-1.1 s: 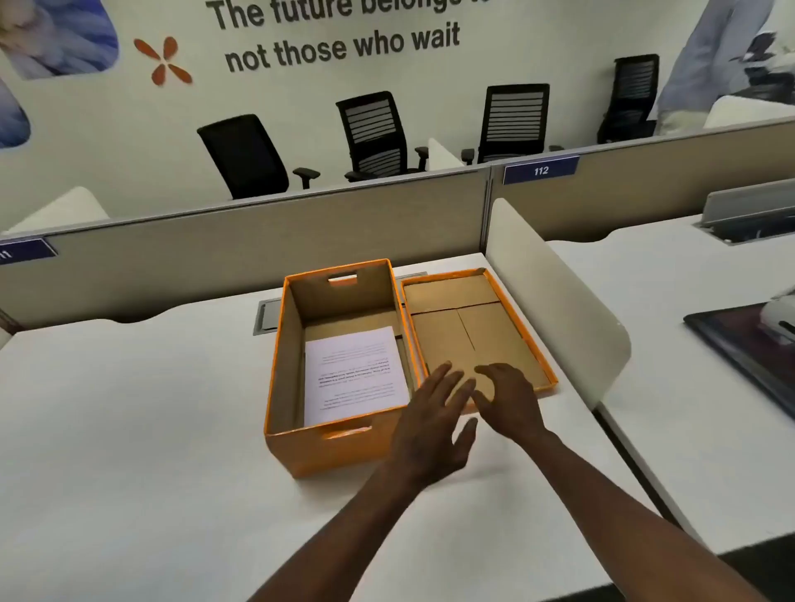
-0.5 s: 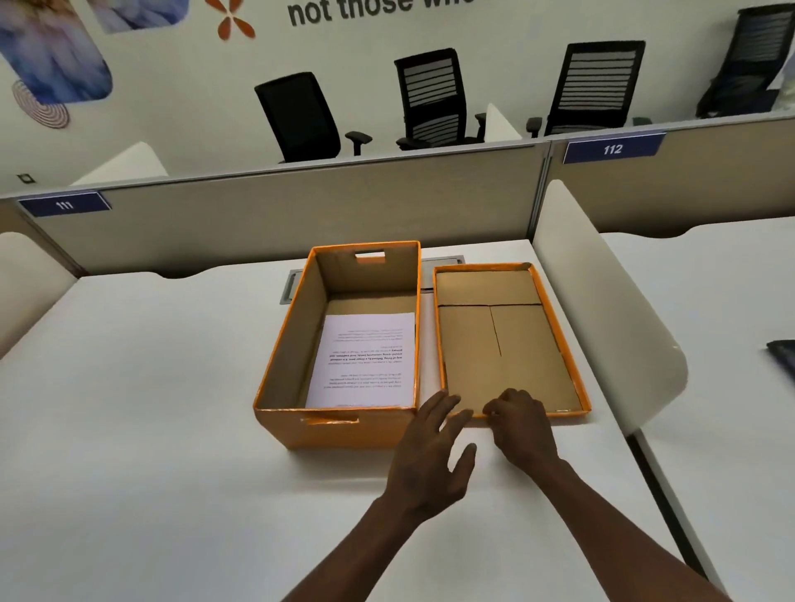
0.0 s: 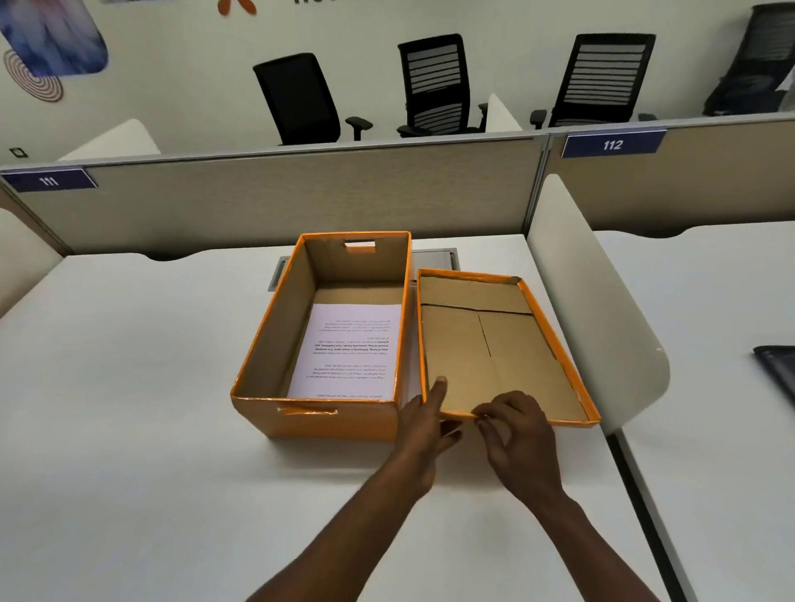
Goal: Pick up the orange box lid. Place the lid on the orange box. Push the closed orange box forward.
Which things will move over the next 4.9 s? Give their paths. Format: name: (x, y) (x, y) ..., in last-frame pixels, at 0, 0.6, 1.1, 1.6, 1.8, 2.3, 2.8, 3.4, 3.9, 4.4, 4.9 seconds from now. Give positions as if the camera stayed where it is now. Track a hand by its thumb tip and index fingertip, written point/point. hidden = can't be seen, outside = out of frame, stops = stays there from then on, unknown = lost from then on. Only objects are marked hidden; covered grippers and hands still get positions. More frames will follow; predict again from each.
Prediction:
orange box lid: (497, 346) (509, 331) (482, 248) (414, 226) (363, 244) (322, 304) (326, 314) (346, 319) (342, 317) (324, 312) (311, 316)
orange cardboard box: (333, 335) (333, 335) (333, 335) (333, 335) (333, 335) (333, 335) (333, 335) (333, 335) (298, 369) (287, 376) (278, 385)
left hand: (448, 389)/(444, 394) (490, 401)/(479, 375) (389, 321)/(402, 315) (329, 315)/(351, 299) (263, 317)/(268, 287) (249, 338)/(248, 316) (260, 339)/(257, 323) (307, 269)/(291, 250) (292, 268)/(275, 249) (255, 324)/(257, 313) (240, 377)/(235, 342)
right hand: (481, 427)/(479, 415) (454, 304)/(471, 313) (483, 218)/(482, 213) (457, 183)/(428, 160) (432, 218)/(444, 199) (379, 328)/(405, 306) (384, 333)/(403, 317) (363, 266)/(390, 245) (366, 263)/(397, 244) (392, 332)/(405, 329) (394, 369)/(401, 354)

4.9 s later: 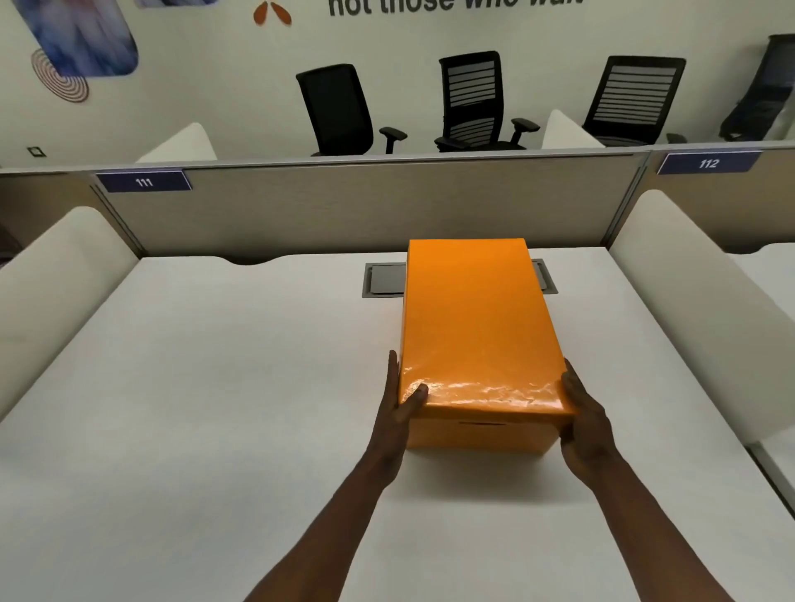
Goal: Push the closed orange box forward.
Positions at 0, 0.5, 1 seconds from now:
orange box lid: (477, 323) (427, 327) (179, 286)
orange cardboard box: (478, 392) (440, 408) (109, 370)
left hand: (431, 384)/(401, 348) (371, 400)/(340, 365) (75, 360)/(77, 338)
right hand: (564, 377)/(557, 362) (512, 369)/(503, 352) (273, 328)/(282, 310)

